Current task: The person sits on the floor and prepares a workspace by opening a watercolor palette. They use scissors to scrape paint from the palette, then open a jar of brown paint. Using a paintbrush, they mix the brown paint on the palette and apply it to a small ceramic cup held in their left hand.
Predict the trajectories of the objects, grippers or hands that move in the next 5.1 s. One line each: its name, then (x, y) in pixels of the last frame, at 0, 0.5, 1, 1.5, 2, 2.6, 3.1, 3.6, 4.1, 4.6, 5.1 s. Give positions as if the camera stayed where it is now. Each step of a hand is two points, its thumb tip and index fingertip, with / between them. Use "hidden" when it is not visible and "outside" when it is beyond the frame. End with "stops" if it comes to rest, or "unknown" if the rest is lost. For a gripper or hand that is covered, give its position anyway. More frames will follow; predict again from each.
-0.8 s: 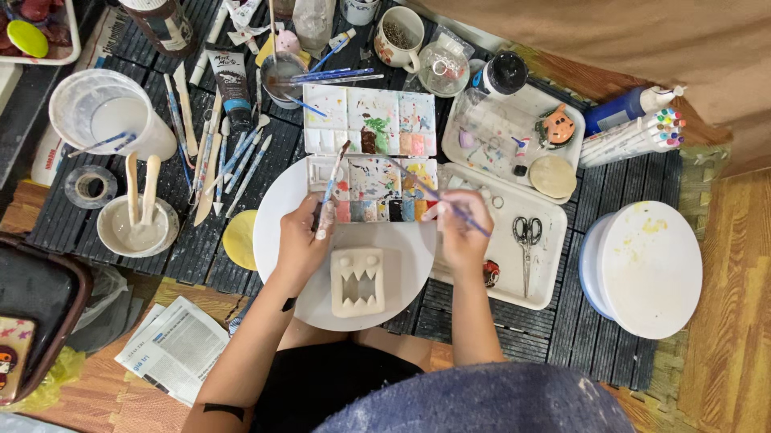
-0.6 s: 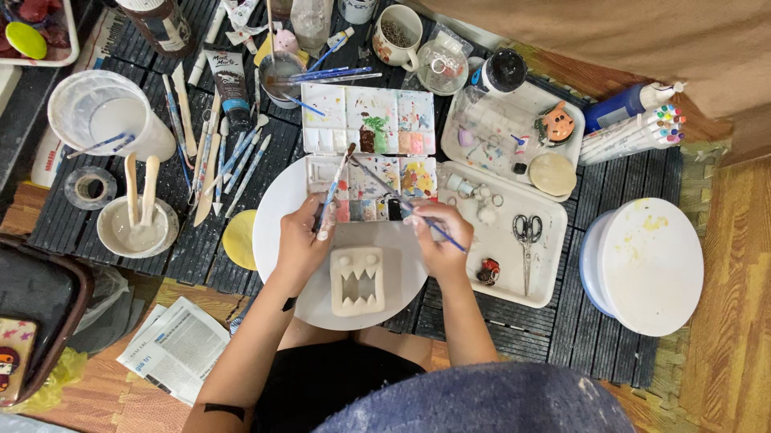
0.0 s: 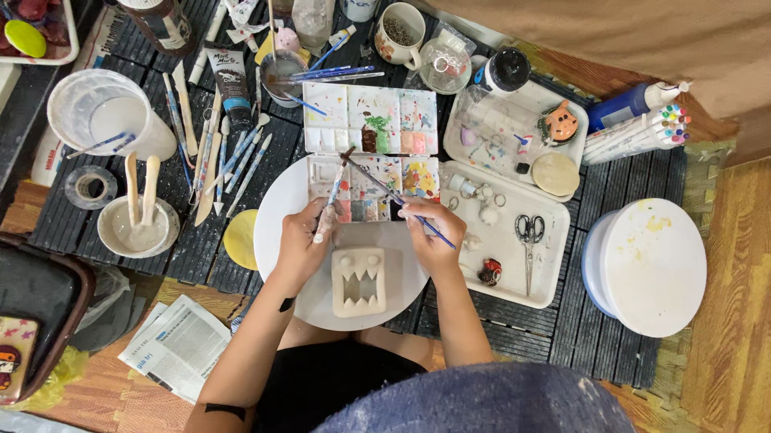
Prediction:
dark blue-handled paintbrush: (401, 202) (398, 207) (406, 201) (399, 202) (406, 214) (436, 176) (418, 184) (416, 190) (479, 229) (436, 229) (434, 228)
paint-stained light blue and white brush: (333, 194) (330, 190) (329, 189) (327, 202) (333, 201) (308, 184) (316, 186) (315, 184) (312, 187) (300, 181) (312, 183)
left hand: (333, 210)/(339, 216) (328, 207)/(337, 222) (323, 205)/(335, 225) (314, 212)/(331, 237) (327, 216)/(332, 233) (310, 203)/(320, 219) (316, 204)/(325, 220) (315, 203)/(323, 219) (310, 208)/(316, 206) (288, 200)/(289, 186) (308, 186)/(315, 172)
right hand: (410, 215)/(412, 210) (408, 219)/(410, 215) (413, 210)/(416, 210) (411, 212)/(412, 209) (419, 226)/(421, 223) (442, 181)/(448, 181) (419, 187)/(425, 185) (421, 197)/(428, 191) (477, 228)/(479, 224) (442, 242)/(446, 235) (442, 239)/(441, 236)

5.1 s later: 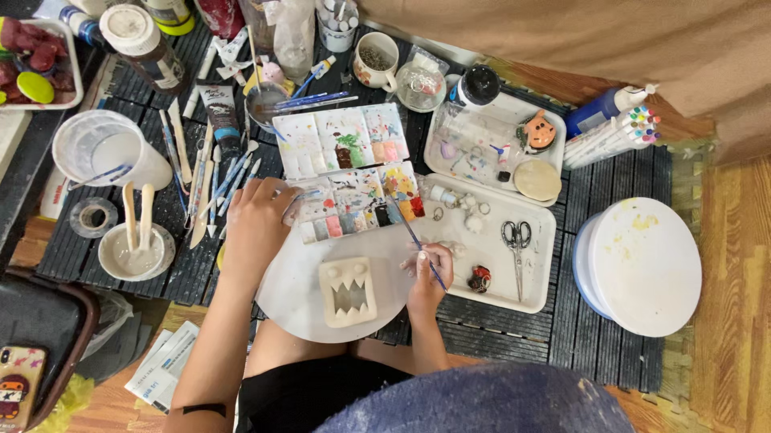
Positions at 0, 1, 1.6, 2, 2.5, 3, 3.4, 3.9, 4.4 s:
dark blue-handled paintbrush: (417, 242) (410, 139) (416, 149) (407, 143) (392, 147) (389, 148) (463, 155) (435, 290) (435, 277)
paint-stained light blue and white brush: (293, 204) (328, 201) (328, 207) (335, 207) stops
open white watercolor palette: (346, 172) (368, 177) (374, 180) (372, 179) (368, 177) (369, 175) (363, 177) stops
square ceramic cup with toothy monster face: (348, 291) (348, 291) (348, 291) (348, 291) (348, 291) (348, 291) (348, 291) (349, 298) (330, 288)
left hand: (290, 208)/(296, 194) (322, 230)/(320, 208) (309, 236)/(326, 209) (307, 238)/(324, 208) (317, 230)/(324, 213) (318, 231)/(322, 210) (321, 272)/(316, 230) (346, 334)/(340, 260) (345, 330)/(310, 259)
right hand: (424, 253)/(425, 250) (437, 133)/(434, 139) (442, 145)/(439, 145) (433, 150)/(435, 150) (418, 154)/(419, 153) (418, 159)/(418, 151) (495, 170)/(499, 163) (453, 298)/(448, 298) (444, 279)/(436, 276)

